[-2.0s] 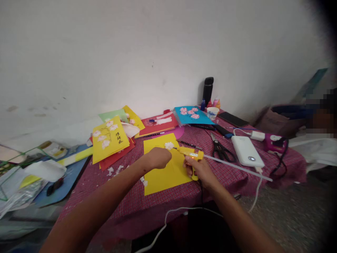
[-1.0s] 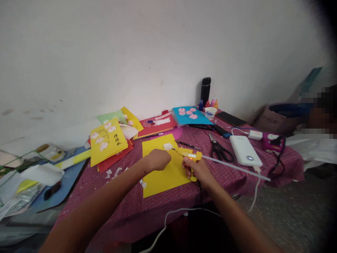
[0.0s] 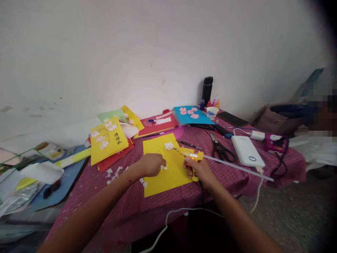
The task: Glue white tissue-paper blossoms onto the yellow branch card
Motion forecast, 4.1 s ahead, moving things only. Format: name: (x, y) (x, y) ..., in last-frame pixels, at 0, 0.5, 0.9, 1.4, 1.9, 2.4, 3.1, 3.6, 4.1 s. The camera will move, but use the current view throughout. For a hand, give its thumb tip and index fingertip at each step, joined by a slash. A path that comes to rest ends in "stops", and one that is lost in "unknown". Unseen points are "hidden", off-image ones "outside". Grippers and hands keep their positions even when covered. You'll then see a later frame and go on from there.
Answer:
yellow hot glue gun: (192, 155) (192, 155) (192, 155) (192, 155) (192, 156) (177, 171) (174, 170) stops
left hand: (158, 166)/(165, 167) (162, 166)/(167, 161) (166, 168)/(166, 168) (166, 168)/(168, 166) (140, 176)/(143, 177) (141, 184)/(147, 176) (141, 187)/(147, 183) stops
right hand: (186, 158)/(186, 167) (186, 158)/(186, 167) (187, 158)/(186, 167) (187, 158)/(186, 168) (186, 159)/(185, 167) (173, 179)/(178, 185) (170, 177)/(175, 180) (168, 176)/(175, 181) (168, 178)/(175, 184)

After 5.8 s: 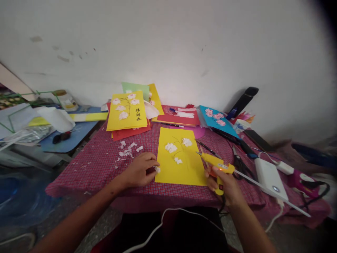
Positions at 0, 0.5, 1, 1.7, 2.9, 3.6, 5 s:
yellow hot glue gun: (217, 164) (220, 165) (224, 166) (224, 166) (223, 166) (221, 165) (188, 167)
small white tissue petal: (157, 169) (168, 165) (177, 162) stops
small white tissue petal: (165, 167) (165, 167) (165, 167) (165, 167) (165, 167) hidden (156, 161)
left hand: (156, 171)/(161, 167) (169, 166)/(167, 169) (176, 164)/(174, 168) (178, 166)/(176, 164) (155, 156)/(156, 157) (155, 163)/(155, 167) (162, 161)/(163, 163)
right hand: (212, 167)/(208, 172) (215, 168)/(209, 175) (218, 168)/(211, 176) (219, 168)/(212, 176) (218, 168)/(212, 173) (216, 168)/(211, 172) (183, 171)/(183, 173)

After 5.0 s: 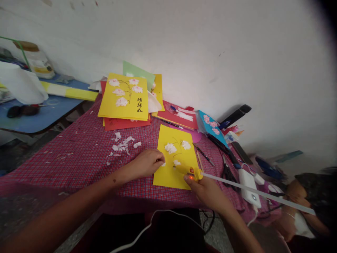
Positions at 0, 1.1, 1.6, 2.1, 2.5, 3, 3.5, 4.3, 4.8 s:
yellow hot glue gun: (190, 172) (188, 169) (223, 171) (228, 173) stops
small white tissue petal: (163, 164) (163, 164) (168, 167) (174, 166) (169, 164) (168, 166) (169, 167) (167, 168) (165, 169)
left hand: (163, 162)/(163, 165) (162, 162)/(164, 165) (166, 164)/(167, 167) (173, 164)/(173, 167) (167, 164)/(170, 163) (167, 171)/(167, 161) (167, 166)/(163, 170) (160, 170)/(165, 164) (164, 168)/(163, 171)
right hand: (186, 177)/(183, 177) (185, 175)/(185, 180) (220, 172)/(212, 177) (223, 175)/(215, 180) (224, 174)/(217, 182) (222, 174)/(214, 180) (220, 174)/(213, 178) (222, 174)/(215, 181) (221, 175)/(214, 177)

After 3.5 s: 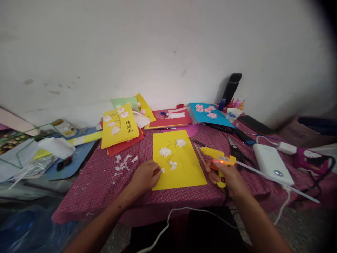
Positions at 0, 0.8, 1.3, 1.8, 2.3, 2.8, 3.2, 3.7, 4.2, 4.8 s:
small white tissue petal: (163, 170) (160, 173) (161, 174) (163, 170) (164, 169) (169, 167) stops
left hand: (160, 171)/(158, 175) (154, 176)/(158, 169) (159, 173)/(160, 176) (160, 171)/(161, 174) (163, 170)/(164, 171) (167, 168)/(167, 171) (167, 170)/(169, 171) (169, 168)/(169, 170) (167, 170)/(171, 162) (163, 173)/(173, 165)

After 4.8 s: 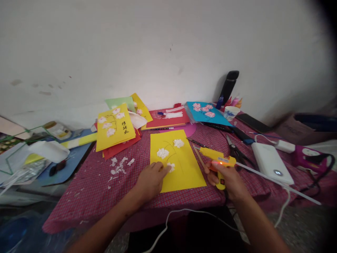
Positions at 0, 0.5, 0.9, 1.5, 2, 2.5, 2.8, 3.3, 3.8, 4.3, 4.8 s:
yellow hot glue gun: (219, 158) (217, 158) (216, 157) (214, 152) (212, 149) (215, 154) (221, 163) (230, 158) (207, 148) (219, 134) (208, 140)
left hand: (161, 176)/(170, 167) (169, 182)/(172, 164) (156, 164)/(159, 149) (153, 162)/(156, 151) (153, 168)/(160, 167) (153, 168)/(159, 169) (151, 164)/(157, 164) (147, 158)/(152, 158) stops

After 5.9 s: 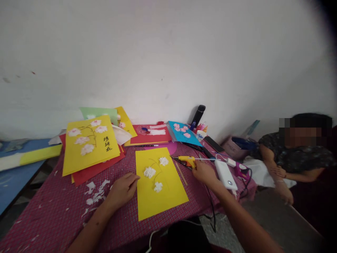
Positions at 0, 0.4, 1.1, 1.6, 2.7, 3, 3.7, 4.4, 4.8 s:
oblong white tissue piece: (114, 186) (114, 186) (114, 186) (114, 186) (117, 183) (141, 192) stops
bunch of white tissue scraps: (97, 194) (97, 194) (97, 194) (97, 194) (97, 194) (97, 194) (105, 188) (113, 183) (124, 182)
left hand: (136, 181)/(141, 180) (137, 185)/(142, 184) (99, 201)/(104, 197) (88, 191)/(94, 188) (116, 183)/(116, 187) (139, 194)/(142, 192) (109, 184)/(109, 185) (114, 178)/(116, 179) (124, 181)/(125, 179)

